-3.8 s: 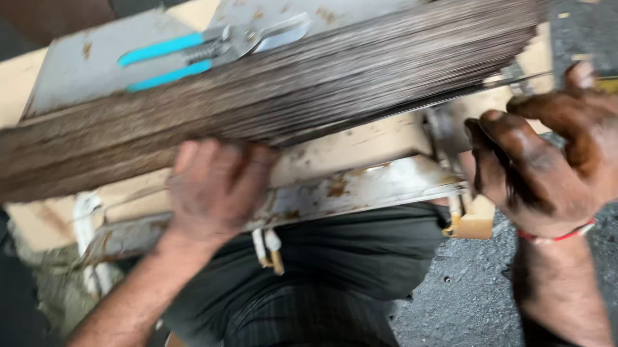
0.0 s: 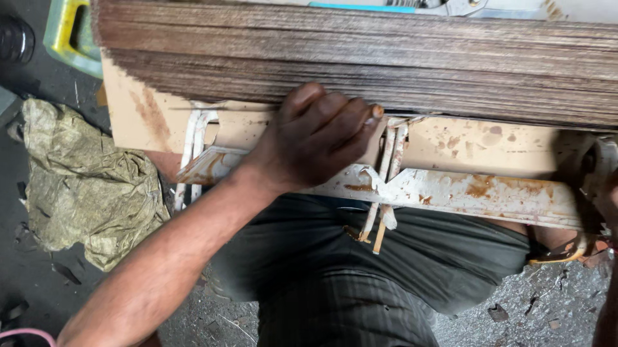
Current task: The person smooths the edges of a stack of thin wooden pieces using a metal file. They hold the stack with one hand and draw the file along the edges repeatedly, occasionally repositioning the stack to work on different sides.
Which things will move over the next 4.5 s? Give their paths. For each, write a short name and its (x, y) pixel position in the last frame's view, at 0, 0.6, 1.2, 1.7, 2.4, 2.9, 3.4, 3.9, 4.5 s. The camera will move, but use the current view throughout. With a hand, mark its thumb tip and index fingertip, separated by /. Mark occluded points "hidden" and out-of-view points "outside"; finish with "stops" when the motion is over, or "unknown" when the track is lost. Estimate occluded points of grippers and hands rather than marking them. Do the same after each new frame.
thin grey metal strip with pointed ends: (396, 116) (388, 127) (395, 123) (401, 132) hidden hidden hidden hidden hidden
rust-spotted metal strip with pointed ends: (384, 189) (384, 189) (384, 189) (384, 189) (384, 184) (377, 207) (391, 207) (398, 142) (322, 134)
left hand: (359, 131)/(367, 124) (326, 148)/(349, 127) (219, 119)/(226, 126) (217, 136)/(222, 131) (328, 210)/(337, 160) (332, 228)/(330, 179) (276, 199)/(292, 198) (188, 146)/(177, 135) (196, 139)/(146, 91)
right hand: (576, 160)/(577, 146) (589, 165)/(588, 150) (609, 164)/(610, 149) (617, 168)/(617, 160) (422, 218)/(411, 170) (437, 235)/(417, 190) (425, 216)/(450, 185) (448, 159)/(455, 141) (284, 127)/(287, 117)

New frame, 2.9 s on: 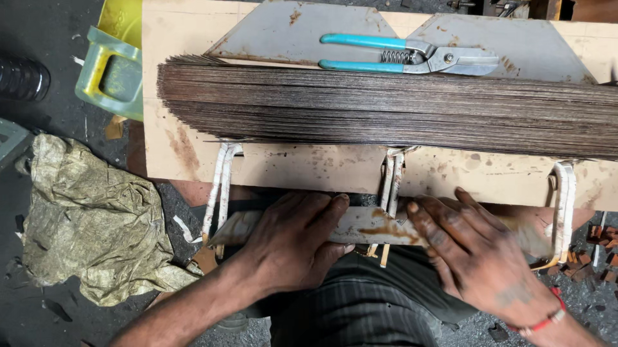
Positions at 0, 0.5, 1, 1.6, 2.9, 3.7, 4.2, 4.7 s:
rust-spotted metal strip with pointed ends: (381, 227) (392, 226) (386, 171) (311, 169) (328, 165) (306, 154) (351, 150) (375, 153)
left hand: (345, 246)/(342, 203) (297, 222)/(311, 221) (215, 178)/(207, 169) (227, 172)/(187, 134) (242, 136)/(170, 101) (238, 146)/(190, 115) (237, 142)/(212, 123) (200, 143)/(183, 136)
right hand: (434, 250)/(415, 210) (423, 232)/(442, 205) (438, 183)/(443, 168) (301, 160)/(305, 152) (297, 173)/(289, 159) (266, 140)/(247, 127) (331, 182)/(322, 149) (468, 173)/(499, 169)

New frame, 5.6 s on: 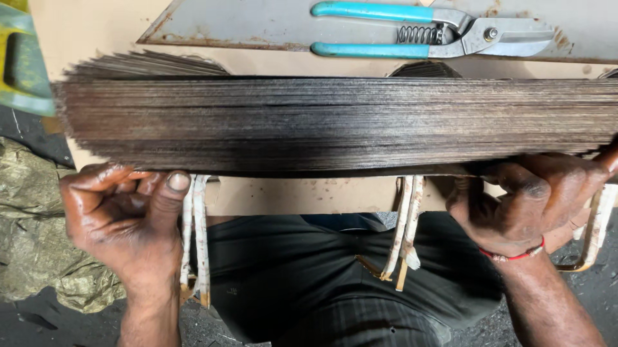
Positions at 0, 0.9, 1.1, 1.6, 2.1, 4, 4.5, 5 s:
rust-spotted metal strip with pointed ends: (386, 172) (413, 165) (416, 162) (405, 159) (415, 151) hidden hidden hidden
left hand: (175, 175)/(129, 177) (286, 188)/(299, 182) (291, 189)/(297, 181) (293, 186)/(297, 185) (296, 181)/(314, 164) (123, 172)/(119, 174) (6, 172)/outside (514, 141)/(613, 24)
right hand: (451, 190)/(508, 182) (501, 189)/(511, 168) (495, 192)/(512, 165) (502, 194)/(501, 165) (500, 197)/(517, 172) unknown

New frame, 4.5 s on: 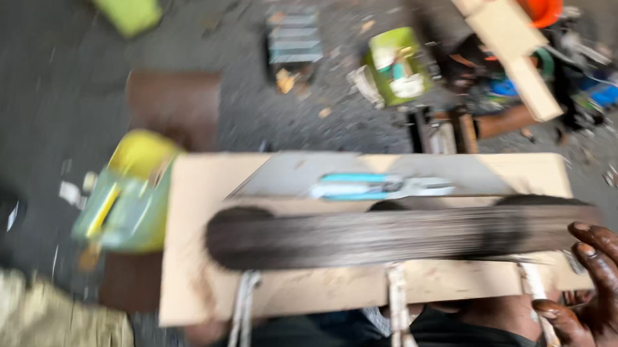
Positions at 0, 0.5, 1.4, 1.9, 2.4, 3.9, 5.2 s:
dull grey metal strip with pointed ends: hidden hidden (467, 204) (462, 203) (473, 203) (391, 309) (401, 321)
shiny rust-stained metal strip with pointed ends: hidden hidden (463, 203) (458, 202) (468, 204) (391, 311) (398, 318)
left hand: (105, 298)/(86, 285) (465, 256)/(486, 191) unknown
right hand: (534, 307)/(581, 257) outside (454, 213)/(474, 216) (452, 216)/(461, 219) (468, 217)/(479, 211) (451, 324)/(429, 282) (421, 339)/(410, 304)

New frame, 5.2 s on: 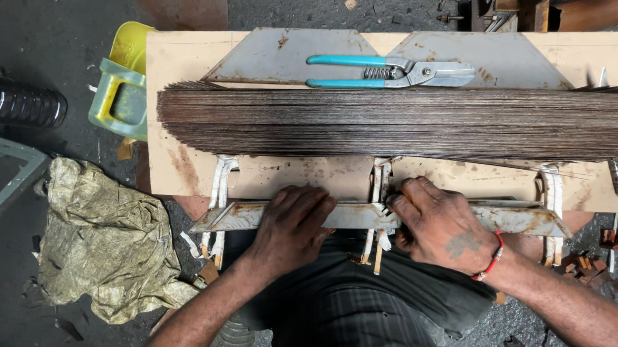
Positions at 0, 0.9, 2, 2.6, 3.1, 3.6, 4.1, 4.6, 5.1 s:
dull grey metal strip with pointed ends: (381, 216) (414, 194) (436, 173) (408, 187) (403, 192) (400, 195) (411, 183) (437, 161) (445, 165)
left hand: (329, 232)/(331, 202) (323, 188)/(340, 166) (509, 175)/(525, 172) (524, 211)/(528, 201) (524, 213)/(527, 205) (523, 216)/(522, 212) (517, 209)/(530, 202) (544, 170)/(570, 162) (568, 173)/(588, 158)
right hand: (404, 237)/(397, 202) (586, 226)/(582, 213) (565, 191)/(587, 177) (544, 177)/(566, 179) (541, 175)/(565, 183) (541, 174)/(566, 177) (542, 171)/(564, 175) (539, 172)/(565, 174) (540, 175)/(561, 180)

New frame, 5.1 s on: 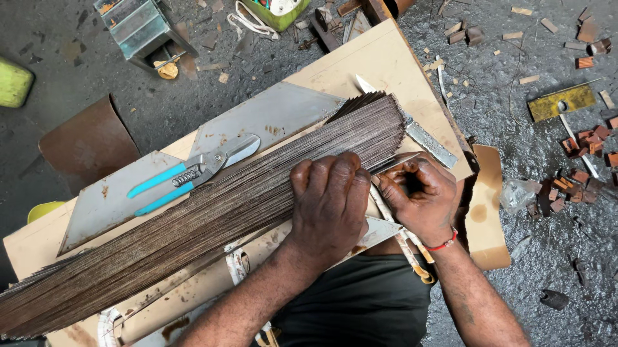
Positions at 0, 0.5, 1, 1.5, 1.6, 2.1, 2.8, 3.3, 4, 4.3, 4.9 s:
dull grey metal strip with pointed ends: (261, 234) (263, 231) (261, 225) (266, 226) (266, 227) (269, 229) (274, 228) (260, 233) (253, 233) (251, 234) (241, 237)
left hand: (357, 192)/(361, 172) (255, 251)/(252, 240) (203, 264)/(202, 265) (199, 258)/(195, 268) (197, 259)/(193, 270) (204, 265)/(196, 270) (200, 271)/(193, 280) (207, 270)/(200, 278) (196, 284)/(194, 272) (199, 288)/(201, 268) (138, 304)/(145, 300)
right hand: (380, 178)/(398, 174) (395, 197)/(402, 192) (410, 169)/(414, 161) (412, 167)/(419, 158) (413, 168)/(420, 159) (417, 168)/(428, 162) (423, 167)/(433, 158) (397, 176)/(403, 174) (390, 182)/(384, 178) (377, 190)/(367, 185) (377, 191)/(365, 182)

